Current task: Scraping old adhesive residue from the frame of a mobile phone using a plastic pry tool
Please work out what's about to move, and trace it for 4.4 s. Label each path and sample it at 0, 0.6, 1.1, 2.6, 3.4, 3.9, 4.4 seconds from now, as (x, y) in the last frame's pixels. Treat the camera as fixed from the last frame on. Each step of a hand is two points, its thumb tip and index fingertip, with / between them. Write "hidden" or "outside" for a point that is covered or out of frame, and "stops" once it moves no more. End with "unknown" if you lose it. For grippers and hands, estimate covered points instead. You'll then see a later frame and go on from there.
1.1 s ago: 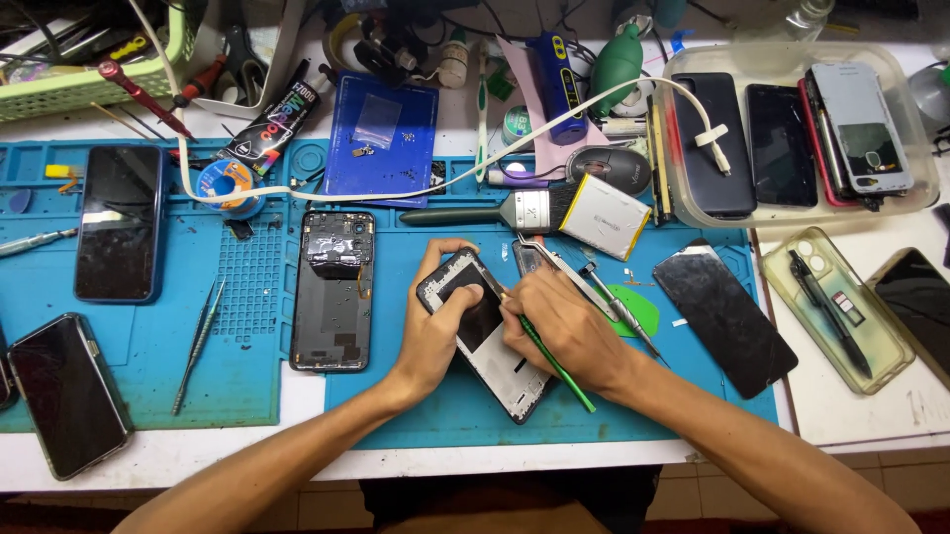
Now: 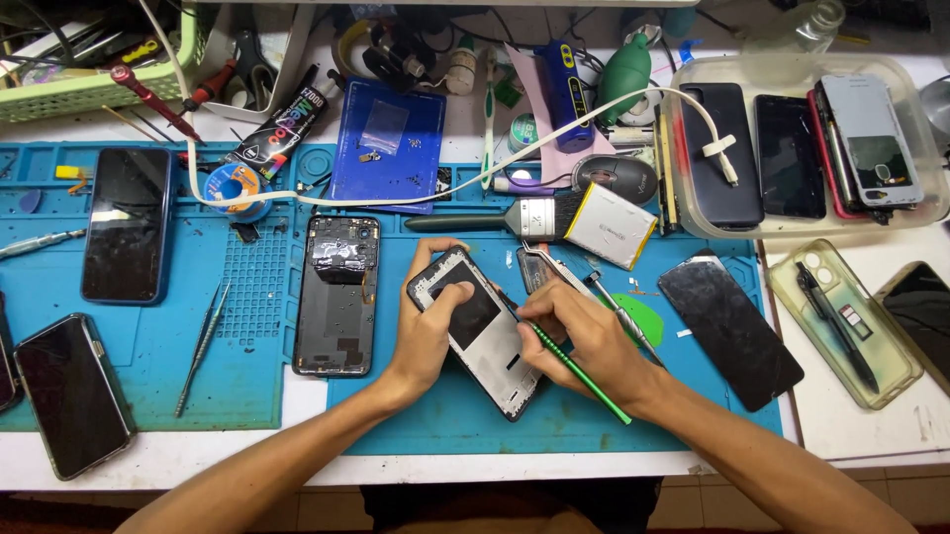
black and silver phone frame: (477, 332) (478, 333) (485, 339) (492, 345) (493, 345) (486, 341) (472, 319)
green pry tool: (570, 366) (570, 375) (549, 352) (556, 357) (555, 354) (565, 362) (560, 368)
left hand: (469, 282)/(469, 247) (469, 286)/(472, 251) (471, 290)/(473, 258) (480, 296)/(484, 263) (478, 298)/(482, 265) (482, 292)/(484, 257) (462, 275)/(457, 241)
right hand: (517, 324)/(522, 317) (516, 325)/(524, 331) (505, 307)/(511, 316) (510, 308)/(516, 319) (509, 304)/(515, 313) (513, 313)/(519, 317) (511, 322)/(516, 324)

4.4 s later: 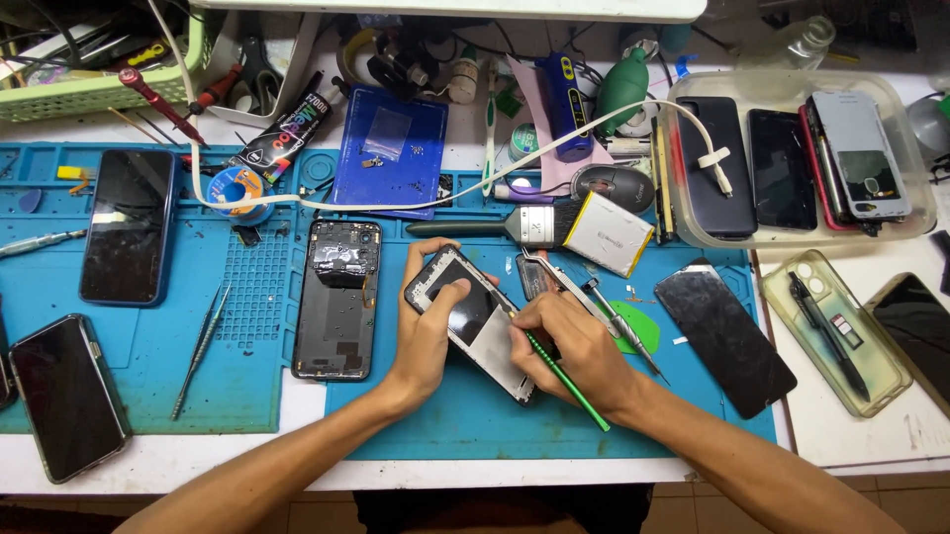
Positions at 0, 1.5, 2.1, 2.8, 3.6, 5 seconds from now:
black and silver phone frame: (473, 323) (475, 327) (478, 329) (481, 340) (486, 342) (489, 347)
left hand: (464, 280)/(460, 246) (464, 282)/(461, 250) (468, 285)/(466, 251) (478, 293)/(478, 258) (484, 295)/(484, 260) (478, 302)/(478, 268)

